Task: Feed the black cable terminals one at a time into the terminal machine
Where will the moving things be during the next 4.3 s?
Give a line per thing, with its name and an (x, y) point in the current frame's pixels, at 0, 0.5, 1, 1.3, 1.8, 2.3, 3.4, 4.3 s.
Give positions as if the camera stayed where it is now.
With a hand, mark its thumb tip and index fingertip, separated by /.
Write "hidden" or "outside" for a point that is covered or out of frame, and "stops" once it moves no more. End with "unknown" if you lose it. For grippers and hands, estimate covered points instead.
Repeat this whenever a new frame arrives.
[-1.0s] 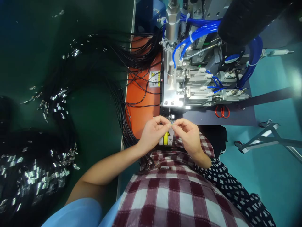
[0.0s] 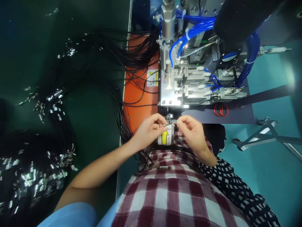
black cable with metal terminal: (168, 124) (172, 117) stops
left hand: (170, 127)/(166, 124) (164, 121)/(169, 117) stops
right hand: (176, 121)/(178, 126) (174, 116)/(176, 119) (173, 114)/(175, 118) (173, 114)/(175, 118) (173, 115)/(175, 118) (174, 114)/(175, 116) (175, 114)/(174, 117) (174, 116)/(175, 119)

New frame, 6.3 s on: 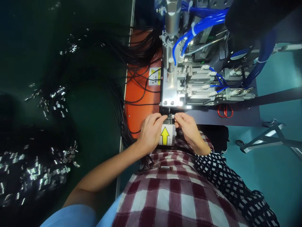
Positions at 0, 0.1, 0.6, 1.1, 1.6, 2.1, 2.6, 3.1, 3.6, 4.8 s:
black cable with metal terminal: (169, 117) (160, 117) (156, 116) (153, 113) (155, 101) (140, 100) stops
black cable with metal terminal: hidden hidden hidden hidden hidden hidden (150, 153) (162, 143) (165, 137) (171, 132)
left hand: (160, 125)/(166, 116) (157, 129)/(159, 116) (157, 128)/(154, 116) (153, 126)/(155, 115) (152, 110)/(155, 102) (135, 142)/(138, 146) (144, 144)/(144, 147) (158, 145)/(162, 144) (165, 139)/(168, 140) (171, 133)/(167, 137)
right hand: (174, 113)/(174, 118) (174, 113)/(174, 119) (174, 113)/(174, 119) (178, 113)/(178, 118) (187, 118)/(187, 124) (195, 125)/(195, 130) (184, 130)/(186, 137) (170, 149)/(171, 142) (170, 137)/(171, 135) (175, 133)/(176, 137)

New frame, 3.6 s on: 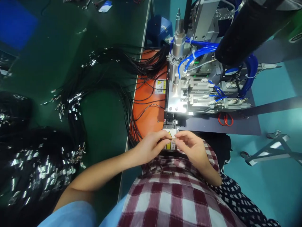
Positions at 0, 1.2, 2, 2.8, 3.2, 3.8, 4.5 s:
black cable with metal terminal: (170, 139) (176, 135) (175, 137) (173, 133) (174, 132) stops
left hand: (170, 141)/(172, 143) (175, 136)/(172, 139) (175, 136)/(170, 138) (175, 134)/(173, 135) (177, 133)/(172, 134) (175, 131)/(170, 133) (174, 130)/(170, 132)
right hand: (174, 140)/(175, 138) (179, 135)/(180, 140) (176, 137)/(178, 140) (174, 135)/(177, 139) (179, 132)/(178, 135) (173, 132)/(175, 134) (171, 134)/(172, 137)

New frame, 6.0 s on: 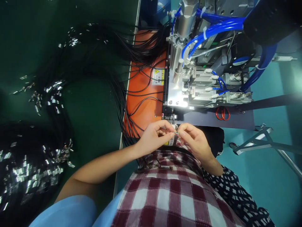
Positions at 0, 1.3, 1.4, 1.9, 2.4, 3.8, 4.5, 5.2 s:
left hand: (178, 135)/(174, 134) (176, 127)/(172, 128) (176, 128)/(172, 128) (176, 128)/(171, 129) (176, 132)/(171, 131) (176, 128)/(171, 130) stops
right hand: (179, 130)/(180, 136) (173, 129)/(174, 130) (172, 129)/(174, 131) (173, 131)/(174, 133) (176, 130)/(176, 133) (175, 129)/(176, 133) (175, 129)/(176, 132) (175, 128)/(175, 131)

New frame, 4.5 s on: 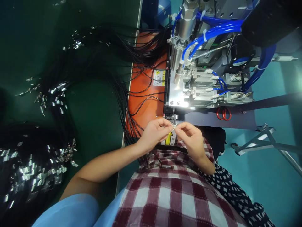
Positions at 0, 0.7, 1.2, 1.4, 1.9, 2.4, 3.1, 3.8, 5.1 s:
black cable with metal terminal: (173, 127) (173, 128) (173, 123) (172, 119) (174, 117) stops
left hand: (177, 127)/(172, 128) (177, 128)/(172, 130) (170, 123)/(173, 123) (167, 119)/(172, 118) stops
right hand: (176, 128)/(177, 132) (176, 127)/(176, 130) (182, 121)/(182, 124) (181, 117)/(182, 121) (179, 115)/(180, 119) stops

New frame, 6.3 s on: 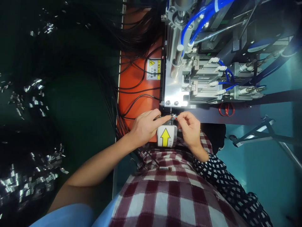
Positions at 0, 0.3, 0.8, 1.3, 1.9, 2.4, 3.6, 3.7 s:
black cable with metal terminal: (172, 117) (172, 117) (172, 117) (172, 117) (175, 131) (172, 131) stops
left hand: (163, 120)/(169, 116) (163, 121)/(169, 116) (163, 121)/(170, 117) (162, 120)/(170, 116) (177, 133)/(176, 134) (177, 132)/(174, 131) (176, 130)/(170, 131) (175, 129)/(170, 131)
right hand: (178, 117)/(178, 120) (178, 116)/(179, 119) (180, 117)/(179, 121) (178, 116)/(178, 119) (179, 133)/(179, 134) (172, 134)/(175, 137) (174, 131)/(176, 135) (174, 131)/(175, 135)

